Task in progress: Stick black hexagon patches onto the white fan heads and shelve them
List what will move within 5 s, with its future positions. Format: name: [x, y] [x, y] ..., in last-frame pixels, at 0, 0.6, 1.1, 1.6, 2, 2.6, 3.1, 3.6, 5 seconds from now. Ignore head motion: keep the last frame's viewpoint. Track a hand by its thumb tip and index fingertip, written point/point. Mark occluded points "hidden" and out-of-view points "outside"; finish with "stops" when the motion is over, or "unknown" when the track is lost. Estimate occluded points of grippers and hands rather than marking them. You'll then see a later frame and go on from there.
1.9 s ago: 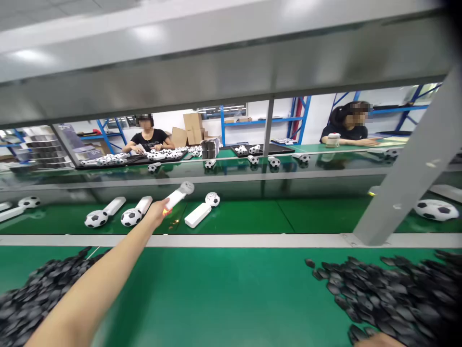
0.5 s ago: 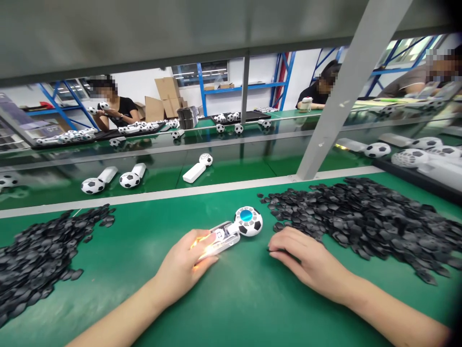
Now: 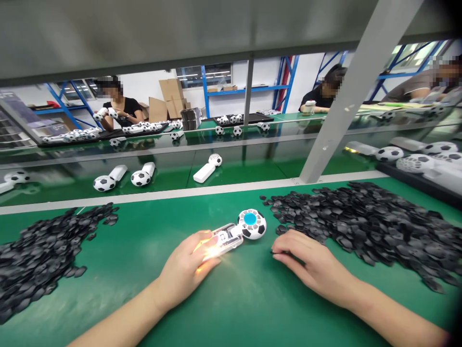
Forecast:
white soccer-ball handheld fan: [232, 236] [233, 236] [232, 236] [232, 235] [219, 223] [233, 239] [243, 239] [247, 240] [241, 238]
black hexagon patch: [273, 253] [274, 248] [275, 248] [279, 248] [280, 249] [276, 244] [259, 251] [256, 252] [243, 251]
left hand: [213, 259]/[215, 240] [214, 257]/[218, 241] [214, 257]/[218, 243] [216, 256]/[219, 235] [199, 229]/[202, 220] [233, 257]/[234, 220] [255, 262]/[250, 219] [258, 252]/[257, 226] [232, 240]/[256, 224]
right hand: [279, 254]/[274, 256] [280, 252]/[276, 255] [283, 251]/[279, 253] [288, 250]/[283, 253] [286, 250]/[282, 254] [282, 243]/[281, 248] [262, 251]/[263, 254] [257, 253]/[254, 221] [276, 229]/[274, 229]

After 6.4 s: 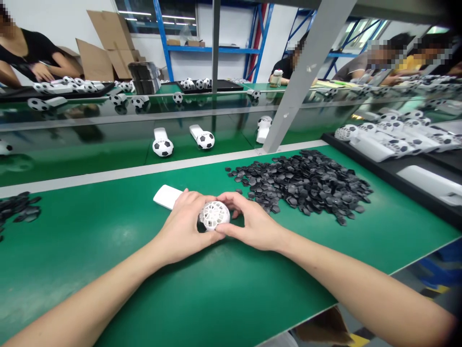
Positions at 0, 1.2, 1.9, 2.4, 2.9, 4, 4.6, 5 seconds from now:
white soccer-ball handheld fan: [205, 212] [208, 207] [207, 207] [207, 207] [210, 208] [211, 201] [221, 201] [220, 201]
black hexagon patch: [217, 228] [211, 231] [205, 233] [204, 234] [207, 232] [195, 222] hidden hidden
black hexagon patch: hidden hidden [224, 227] [222, 228] [222, 228] [211, 224] [190, 216] [191, 215]
black hexagon patch: hidden hidden hidden hidden hidden [245, 189] [230, 211] [218, 221]
left hand: [223, 231]/[219, 203] [219, 235]/[223, 204] [220, 238]/[226, 211] [224, 233]/[225, 210] [224, 233]/[226, 212] [217, 232]/[219, 204] [215, 229]/[222, 198] [214, 228]/[221, 201]
right hand: [218, 229]/[217, 201] [243, 191]/[238, 189] [228, 225]/[228, 227] [225, 223]/[227, 226] [222, 223]/[217, 203] [250, 193]/[243, 193] [234, 212]/[229, 214] [225, 220]/[219, 224]

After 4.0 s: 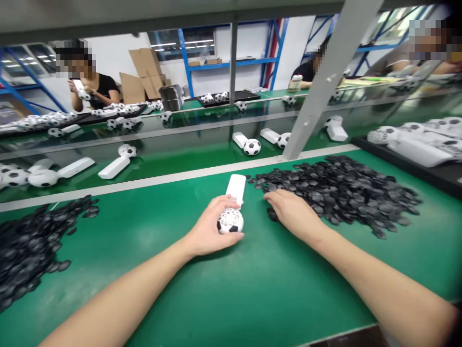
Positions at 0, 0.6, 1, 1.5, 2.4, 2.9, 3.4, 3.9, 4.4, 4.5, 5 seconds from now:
white soccer-ball handheld fan: [233, 207] [243, 207] [241, 207] [242, 207] [215, 150] [187, 145] stops
white soccer-ball handheld fan: [61, 173] [61, 173] [61, 173] [61, 173] [61, 173] [110, 164] [154, 182] [222, 211] [228, 213] [228, 214] [231, 215]
black hexagon patch: [234, 228] [215, 219] [216, 219] hidden hidden hidden hidden hidden hidden hidden hidden
black hexagon patch: [266, 197] [251, 216] [241, 225] [240, 223] hidden hidden hidden hidden hidden hidden hidden
black hexagon patch: hidden hidden hidden hidden hidden hidden hidden [260, 195] [240, 227] [235, 228] [235, 225]
left hand: [240, 236]/[240, 210] [238, 233]/[243, 204] [237, 232]/[242, 207] [241, 227]/[241, 209] [217, 165]/[211, 153] [116, 161]/[110, 157] [160, 208]/[163, 183] [243, 234]/[226, 211] [247, 237]/[240, 198] [247, 239]/[241, 199] [247, 233]/[241, 205]
right hand: [270, 200]/[263, 201] [255, 218]/[251, 220] [247, 225]/[242, 229] [244, 221]/[241, 224] [259, 206]/[258, 197] unknown

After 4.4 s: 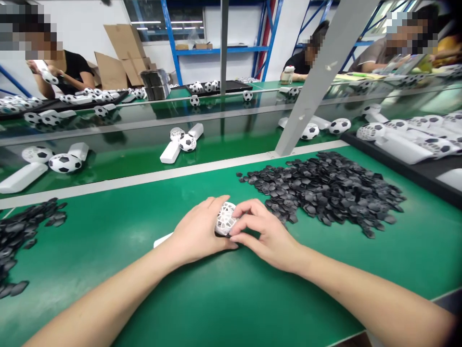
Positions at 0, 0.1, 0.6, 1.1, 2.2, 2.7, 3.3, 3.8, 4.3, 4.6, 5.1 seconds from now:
white soccer-ball handheld fan: [217, 223] [217, 222] [222, 222] [222, 222] [215, 211] [212, 213] [215, 211] stops
black hexagon patch: [230, 234] [226, 235] [225, 233] [225, 231] [210, 223] stops
black hexagon patch: hidden hidden hidden hidden [244, 203] [232, 228] [229, 226] stops
left hand: [239, 244]/[231, 199] [238, 246]/[232, 201] [238, 239]/[232, 207] [226, 235]/[226, 201] [200, 217]/[225, 198] [235, 241]/[227, 199] [231, 231]/[228, 203] [233, 230]/[229, 204] [234, 234]/[230, 204] [235, 236]/[230, 202] [232, 233]/[231, 205]
right hand: [234, 235]/[234, 238] [230, 236]/[235, 236] [229, 235]/[227, 201] [255, 203]/[252, 204] [250, 203]/[248, 206] [239, 226]/[233, 231] [229, 229]/[225, 202] stops

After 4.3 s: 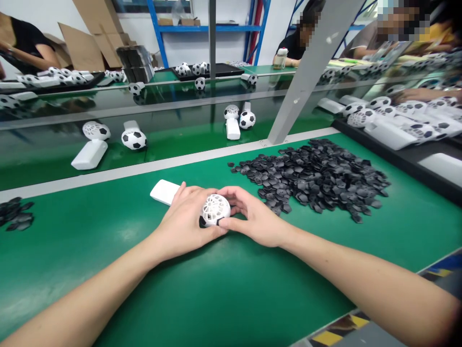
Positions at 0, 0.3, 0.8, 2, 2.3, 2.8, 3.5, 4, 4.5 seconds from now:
white soccer-ball handheld fan: [204, 205] [204, 206] [204, 205] [196, 193] [214, 201] [214, 202] [214, 202] [215, 199] [213, 196]
black hexagon patch: [219, 222] [219, 223] [218, 221] [195, 215] [202, 225] [201, 226] [202, 226] hidden hidden
black hexagon patch: hidden hidden hidden [232, 192] [237, 187] [220, 231] [217, 229] [219, 224] [215, 221]
left hand: [225, 228]/[221, 196] [226, 230]/[221, 194] [223, 226]/[222, 197] [211, 216]/[214, 193] [220, 233]/[227, 200] [220, 238]/[228, 207] [223, 233]/[231, 205] [218, 226]/[221, 182] [222, 222]/[221, 183]
right hand: [220, 224]/[216, 196] [219, 223]/[216, 196] [219, 222]/[217, 196] [233, 197]/[230, 194] [244, 190]/[235, 187] [224, 229]/[222, 230] [220, 228]/[227, 219] [218, 208]/[234, 207] [233, 166]/[229, 170]

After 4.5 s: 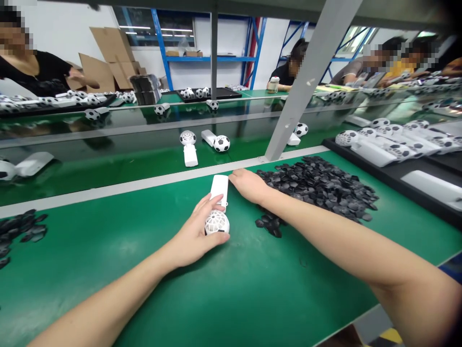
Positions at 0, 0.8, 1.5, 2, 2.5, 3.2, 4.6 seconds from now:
white soccer-ball handheld fan: [218, 209] [215, 216] [211, 215] [205, 214] [199, 194] [197, 190] [235, 134]
black hexagon patch: [220, 232] [200, 235] hidden hidden hidden hidden hidden
black hexagon patch: [231, 177] [219, 227] [216, 230] hidden hidden hidden hidden
left hand: [227, 234]/[224, 197] [206, 240]/[224, 210] [218, 234]/[221, 212] [209, 200]/[208, 197] [184, 185]/[190, 183] [201, 196]/[187, 183] unknown
right hand: [234, 182]/[231, 185] [225, 226]/[220, 231] [216, 228]/[223, 225] [222, 215]/[222, 192] [228, 198]/[225, 181] [226, 193]/[223, 180] [229, 178]/[226, 180]

